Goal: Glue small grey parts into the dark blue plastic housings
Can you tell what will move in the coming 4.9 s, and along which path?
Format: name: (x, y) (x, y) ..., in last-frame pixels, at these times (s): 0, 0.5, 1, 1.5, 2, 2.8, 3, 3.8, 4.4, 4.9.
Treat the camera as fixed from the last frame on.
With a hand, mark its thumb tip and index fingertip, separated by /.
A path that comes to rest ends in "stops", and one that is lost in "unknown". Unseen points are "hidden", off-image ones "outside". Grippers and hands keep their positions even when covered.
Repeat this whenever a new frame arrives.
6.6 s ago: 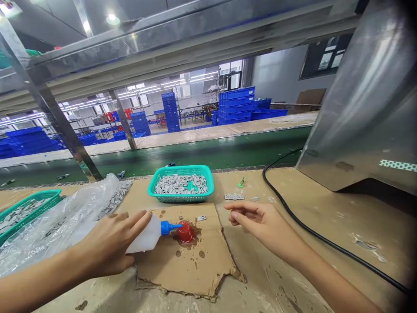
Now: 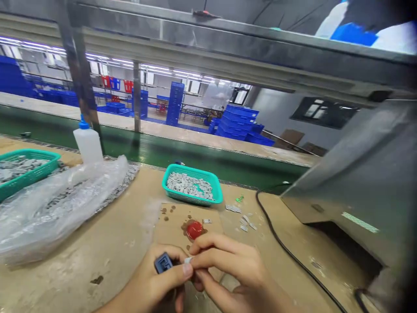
dark blue plastic housing: (164, 263) (166, 206) (172, 210) (176, 215) (182, 223) (172, 200) (156, 182) (146, 159) stops
small grey part: (188, 261) (216, 223) (200, 227) (200, 223) (197, 219) hidden hidden hidden hidden hidden
dark blue plastic housing: (180, 163) (180, 163) (180, 163) (180, 163) (180, 163) (180, 163) (180, 163) (172, 167) (167, 169) (176, 187)
left hand: (198, 260)/(194, 281) (182, 212)/(180, 204) (177, 213)/(179, 205) (182, 218)/(184, 214) (185, 226)/(189, 222) (181, 203)/(180, 196) (161, 177)/(163, 173) (138, 148)/(135, 146) (166, 162)/(169, 161) (191, 189)/(188, 186)
right hand: (203, 261)/(193, 277) (220, 226)/(214, 227) (207, 227)/(201, 229) (210, 223)/(203, 225) (205, 221)/(199, 221) (186, 215)/(172, 213) (200, 189)/(190, 184) (209, 194)/(200, 195) (204, 188)/(200, 187) (195, 188)/(194, 190)

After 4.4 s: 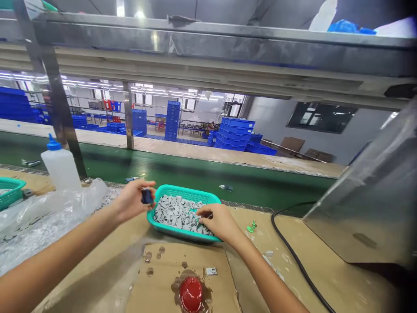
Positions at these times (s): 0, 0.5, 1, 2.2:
dark blue plastic housing: (147, 197) (139, 232) (124, 233) (138, 258)
small grey part: (197, 217) (183, 223) hidden (193, 287)
left hand: (149, 186)/(153, 184) (175, 228)/(172, 222) (172, 241)/(171, 219) (157, 257)/(169, 231)
right hand: (200, 217)/(195, 216) (183, 224)/(182, 226) unknown

